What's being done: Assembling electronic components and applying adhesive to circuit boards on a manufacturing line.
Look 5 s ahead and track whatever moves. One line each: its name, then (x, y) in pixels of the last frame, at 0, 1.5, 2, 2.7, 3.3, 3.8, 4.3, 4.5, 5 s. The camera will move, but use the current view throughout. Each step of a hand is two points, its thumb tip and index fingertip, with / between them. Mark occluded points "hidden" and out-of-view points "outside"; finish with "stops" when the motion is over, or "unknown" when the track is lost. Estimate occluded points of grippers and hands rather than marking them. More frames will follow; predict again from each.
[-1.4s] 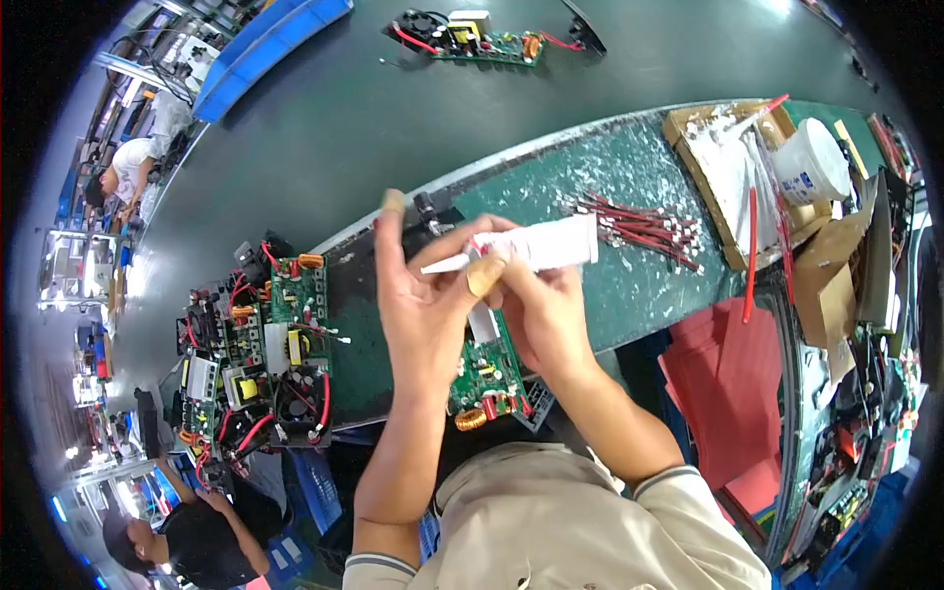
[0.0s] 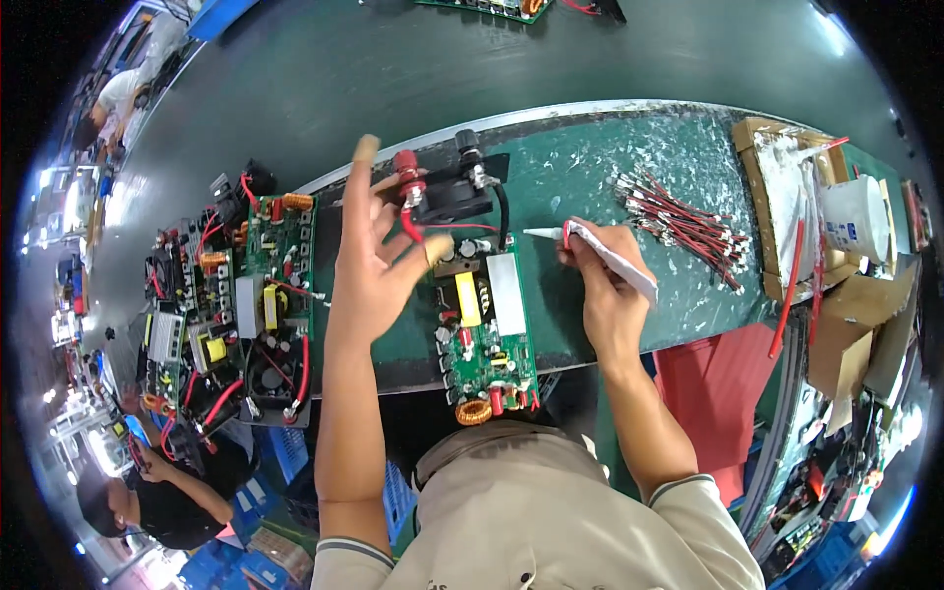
white adhesive tube: (602, 257) (613, 268) (618, 263) (640, 247) (644, 246) (637, 258) (630, 254) (630, 251) (643, 242)
left hand: (451, 243)/(372, 142) (396, 268)/(368, 232) (362, 271)/(337, 233) (184, 348)/(174, 332) (448, 234)/(367, 175) (459, 239)/(412, 151) (437, 233)/(398, 151) (440, 234)/(399, 151) (437, 223)/(403, 152)
right hand: (575, 238)/(572, 229) (578, 251)/(581, 216) (581, 246)/(577, 221) (604, 227)/(603, 208) (609, 228)/(606, 208) (597, 239)/(597, 215) (591, 237)/(589, 216) (588, 236)/(587, 214) (606, 232)/(608, 211)

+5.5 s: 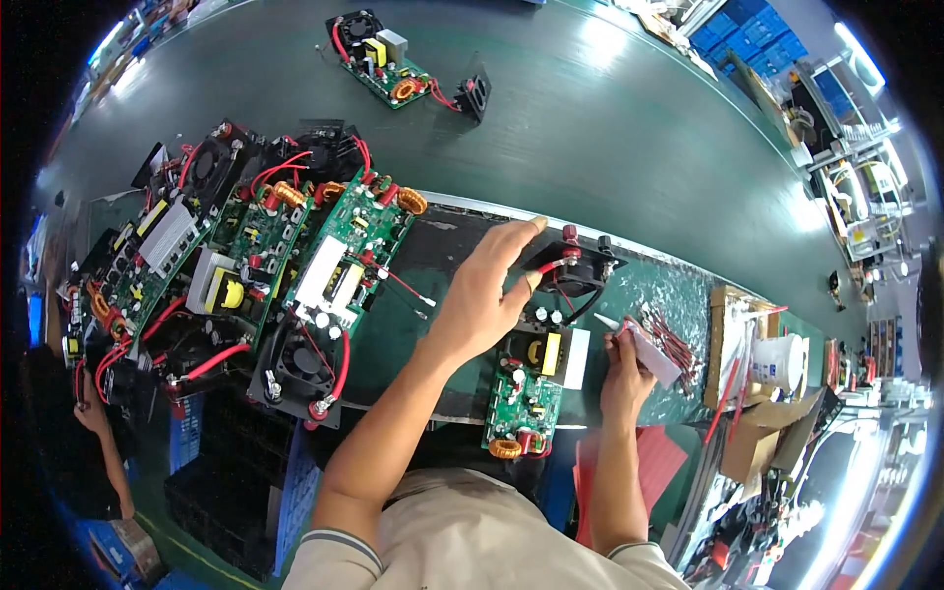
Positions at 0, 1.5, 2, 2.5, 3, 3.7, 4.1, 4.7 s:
white adhesive tube: (647, 350) (641, 360) (630, 365) (632, 366) (551, 410) (471, 485) (675, 390) (655, 350)
green circuit board with fan and socket panel: (382, 62) (359, 59) (612, 137) (551, 131) stops
left hand: (537, 272)/(541, 221) (497, 53)/(490, 51) (703, 147)/(698, 145) (696, 132)/(689, 119) (527, 17)/(542, 25) outside (561, 264)/(557, 216) (562, 284)/(554, 242)
right hand: (628, 334)/(629, 321) (621, 342)/(619, 330) (615, 343)/(612, 336) (614, 346)/(612, 337) (536, 442)/(491, 425) (453, 510)/(432, 517) (670, 399)/(665, 380) (640, 355)/(629, 333)

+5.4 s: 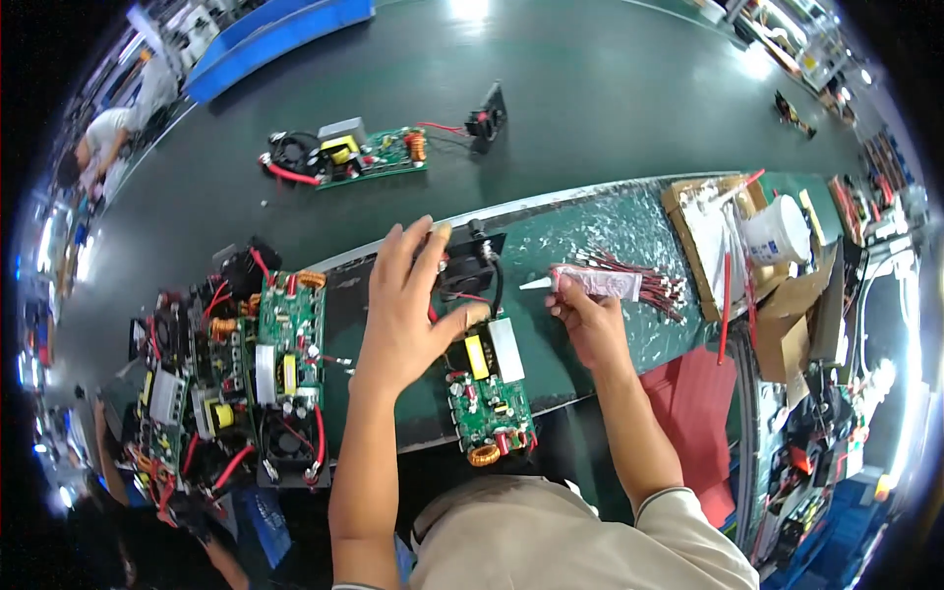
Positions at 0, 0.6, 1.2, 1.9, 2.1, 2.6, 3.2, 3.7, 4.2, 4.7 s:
white adhesive tube: (593, 282) (557, 340) (553, 341) (554, 339) (555, 340) (554, 342) (643, 206) stops
green circuit board with fan and terminals: (485, 372) (485, 375) (486, 371) (486, 367) (486, 367) (486, 360) (489, 367) (460, 380) (442, 360) (443, 354)
black socket panel: hidden hidden hidden hidden hidden hidden hidden (549, 444) (575, 268) (497, 217)
left hand: (458, 305)/(443, 230) (476, 365)/(443, 292) (482, 364)/(453, 295) (485, 364)/(456, 293) (486, 364)/(458, 293) (488, 362)/(457, 288) (455, 295)/(449, 248) (386, 317)/(357, 279) (354, 352)/(320, 348) (412, 441)/(393, 423)
right hand: (564, 281)/(554, 273) (535, 330)/(529, 303) (539, 329)/(533, 306) (542, 324)/(535, 306) (545, 324)/(537, 306) (543, 326)/(537, 306) (638, 219)/(643, 227) (529, 449)/(528, 435) (585, 279)/(561, 275) (653, 286)/(648, 257)

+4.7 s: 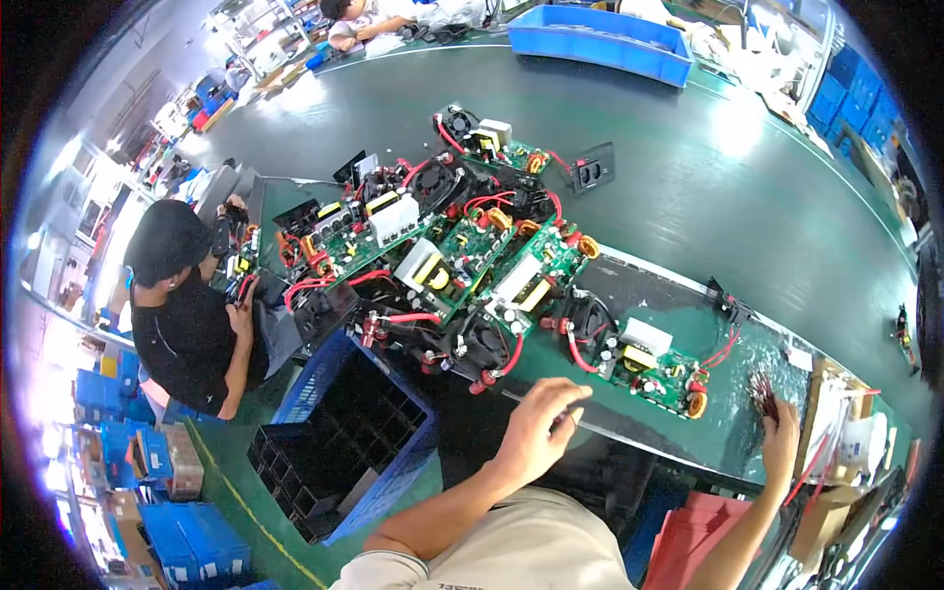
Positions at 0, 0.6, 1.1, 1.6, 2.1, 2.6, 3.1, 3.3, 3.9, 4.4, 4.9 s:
green circuit board with fan and socket panel: (494, 146) (482, 158) (467, 174) (591, 21) (759, 560) (773, 506) hidden hidden hidden hidden hidden
thin red and black wire: hidden hidden hidden hidden hidden hidden hidden hidden hidden (763, 390) (805, 381)
left hand: (579, 412)/(584, 387) (451, 130)/(464, 100) (467, 151)/(480, 133) outside unknown
right hand: (770, 423)/(779, 399) (741, 430)/(748, 416) (703, 462)/(723, 441) (814, 496)/(828, 469) unknown

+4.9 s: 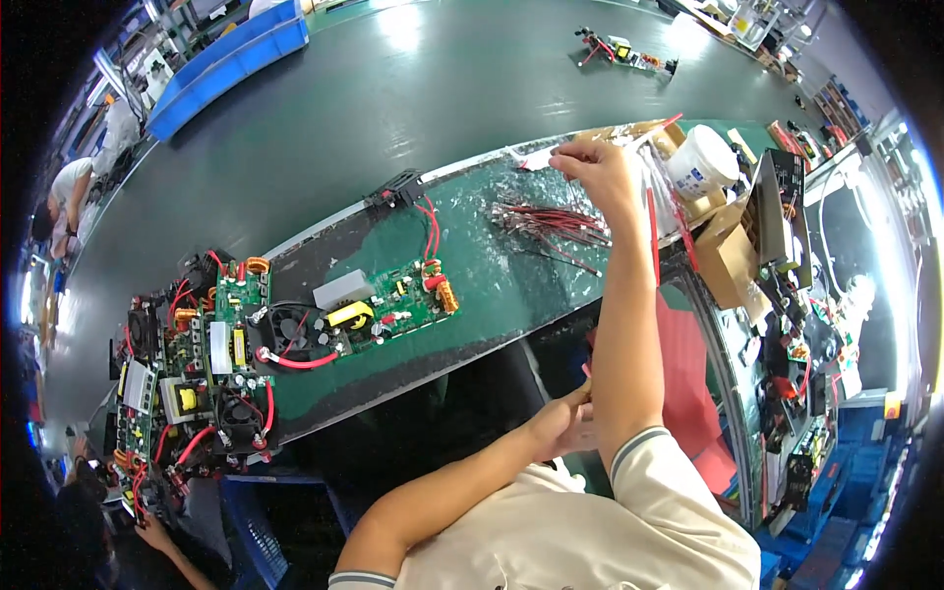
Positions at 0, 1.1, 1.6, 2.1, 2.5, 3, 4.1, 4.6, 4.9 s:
thin red and black wire: (568, 167) (572, 184) (468, 310) (455, 328) (403, 293) (149, 108) (416, 280) (406, 287) (408, 287)
left hand: (595, 379)/(620, 388) (509, 392)/(504, 359) (441, 357)/(438, 342) (431, 357)/(415, 332) (355, 330)/(345, 313) (113, 201)/(118, 185) (411, 370)/(387, 320) (413, 367)/(379, 313) (415, 366)/(380, 312)
right hand: (554, 161)/(556, 153) (587, 117)/(573, 115) (511, 261)/(511, 254) (451, 333)/(446, 328) (405, 386)/(399, 331) (335, 480)/(322, 516) (397, 294)/(392, 289) stops

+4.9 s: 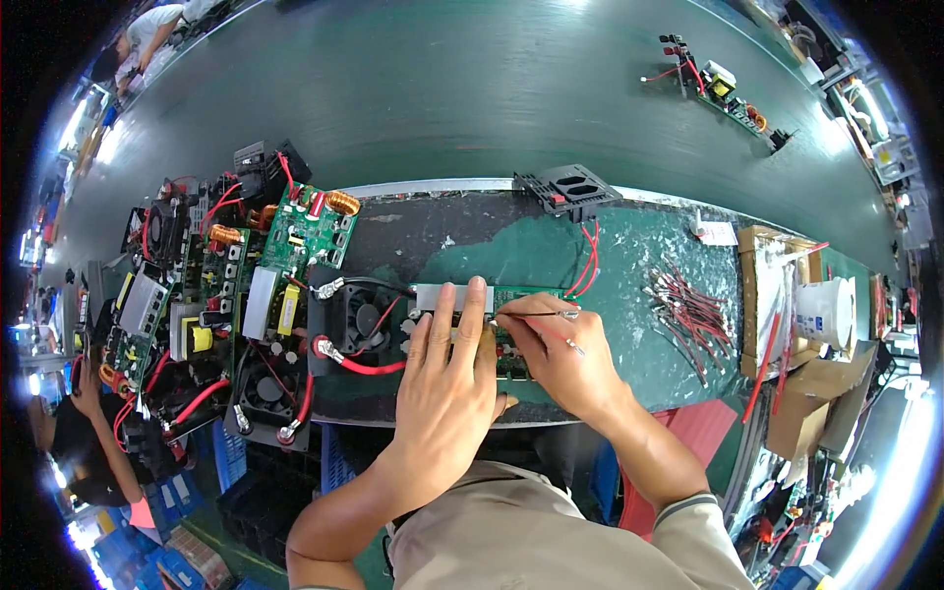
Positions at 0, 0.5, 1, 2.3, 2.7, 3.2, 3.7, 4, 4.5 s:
thin red and black wire: (534, 319) (533, 323) (522, 318) (503, 314) (533, 345) (547, 356) (552, 346) (547, 344) (541, 350)
black socket panel: (569, 190) (569, 190) (569, 190) (565, 156) (664, 316) (629, 304) (613, 304) (601, 316) (616, 309)
left hand: (498, 402)/(488, 332) (493, 398)/(486, 336) (494, 387)/(482, 329) (510, 330)/(512, 309) (546, 357)/(555, 337) (558, 352)/(582, 335) (556, 345)/(569, 327) (556, 344)/(561, 330) (548, 345)/(564, 328)
right hand: (511, 325)/(507, 315) (512, 326)/(503, 317) (507, 326)/(499, 313) (564, 183)/(576, 165) (639, 350)/(671, 321) (599, 351)/(606, 331) (591, 353)/(599, 322) (584, 360)/(606, 322) (589, 352)/(590, 331)

